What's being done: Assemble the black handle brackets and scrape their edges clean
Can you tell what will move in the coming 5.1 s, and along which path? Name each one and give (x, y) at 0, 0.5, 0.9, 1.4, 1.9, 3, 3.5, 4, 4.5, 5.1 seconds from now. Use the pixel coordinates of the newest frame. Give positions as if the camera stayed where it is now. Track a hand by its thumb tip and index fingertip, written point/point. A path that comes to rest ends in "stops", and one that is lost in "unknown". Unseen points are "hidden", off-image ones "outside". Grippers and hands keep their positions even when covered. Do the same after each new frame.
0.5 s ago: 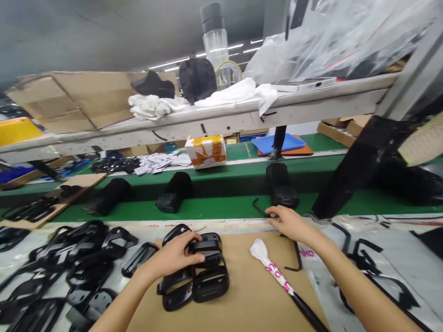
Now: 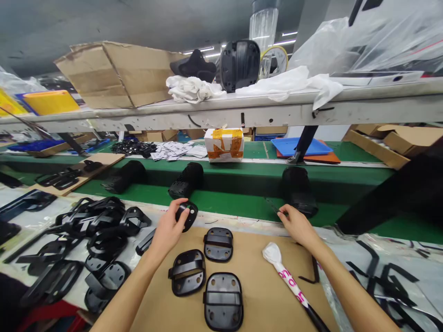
black handle bracket: (186, 216) (216, 239) (252, 268) (253, 241) (254, 244) (264, 256) (268, 252) (261, 248) (267, 253) (268, 253)
bent black strip: (273, 207) (264, 247) (283, 240) (262, 235) (262, 241) (275, 247) (278, 246) (274, 243) (278, 250) (278, 249)
right hand: (280, 213)/(279, 215) (277, 262)/(271, 267) (293, 244)/(293, 252) (265, 261)/(254, 252) (262, 263)/(251, 259) (272, 238)/(276, 239) (277, 235)/(282, 236) (282, 234)/(286, 237) (280, 237)/(280, 236) (278, 238)/(278, 240)

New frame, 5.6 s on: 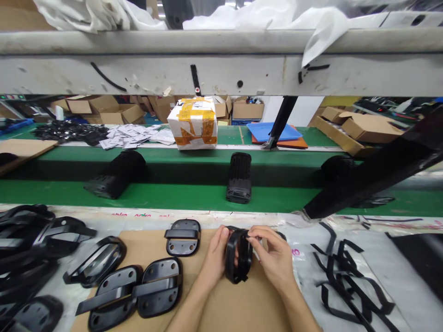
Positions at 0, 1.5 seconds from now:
bent black strip: (246, 249) (228, 273)
right hand: (250, 236)/(249, 237) (245, 237)/(237, 227)

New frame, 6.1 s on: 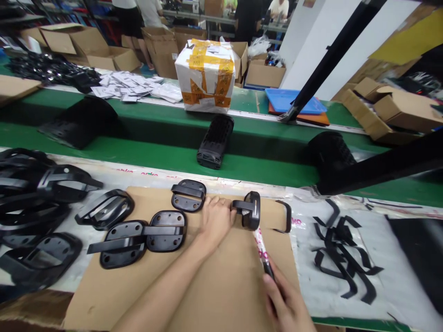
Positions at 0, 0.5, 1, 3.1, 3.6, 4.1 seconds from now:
hammer with white wrapped head: (263, 254) (322, 239) (283, 225) hidden hidden (272, 242)
black handle bracket: (249, 210) (239, 235) (255, 249) (244, 210) (245, 208) (229, 219)
left hand: (232, 208)/(231, 209) (240, 222)/(236, 227) (238, 243)/(223, 260) (226, 207)/(226, 206) (226, 207)/(226, 206) (231, 204)/(228, 214)
right hand: (267, 274)/(263, 258) (288, 268)/(293, 262) (267, 252)/(265, 264) unknown

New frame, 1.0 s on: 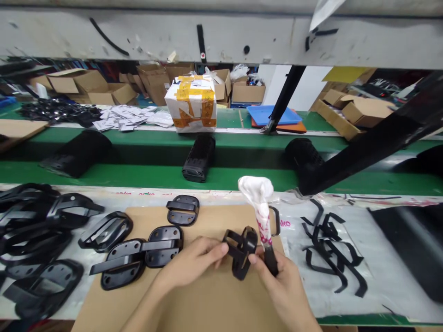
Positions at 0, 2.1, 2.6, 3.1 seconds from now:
hammer with white wrapped head: (264, 226) hidden hidden (264, 246)
black handle bracket: (242, 252) (235, 218) (236, 217) (219, 227)
left hand: (226, 247)/(215, 266) (219, 217)/(219, 217) (219, 217)/(219, 217) (220, 213)/(218, 223)

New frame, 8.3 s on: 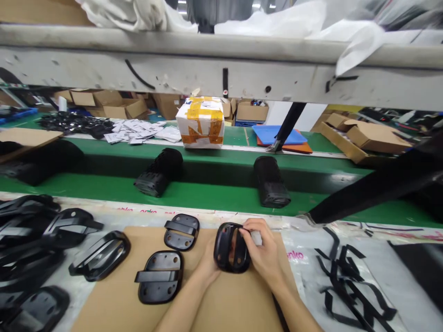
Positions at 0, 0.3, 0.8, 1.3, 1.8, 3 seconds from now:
black handle bracket: (233, 247) (231, 249) (234, 252) (238, 253) (236, 257) (246, 254)
left hand: (225, 230)/(229, 233) (226, 228)/(232, 235) (228, 229)/(231, 236) (233, 232)/(236, 231) (231, 243)/(233, 241) (236, 247)/(235, 257)
right hand: (243, 230)/(243, 231) (245, 232)/(242, 236) (245, 231)/(246, 231) (243, 232)/(243, 230) (239, 238)/(239, 235) (246, 239)/(242, 232)

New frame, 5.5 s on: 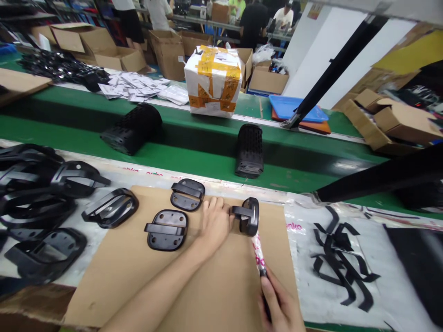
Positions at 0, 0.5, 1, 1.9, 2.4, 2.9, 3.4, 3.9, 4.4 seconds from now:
hammer with white wrapped head: (260, 261) (297, 253) (283, 240) (290, 223) (282, 239) (277, 251) (272, 262) (265, 264) (266, 264)
black handle bracket: (247, 217) (245, 213) (252, 231) (250, 231) (243, 219) (239, 222) stops
left hand: (230, 213)/(229, 212) (236, 212)/(238, 215) (238, 233)/(233, 247) (230, 212)/(228, 216) (226, 212)/(223, 215) (224, 218)/(224, 218) stops
right hand: (267, 282)/(259, 268) (286, 277)/(288, 261) (260, 264)/(260, 262) (264, 231)/(264, 242) unknown

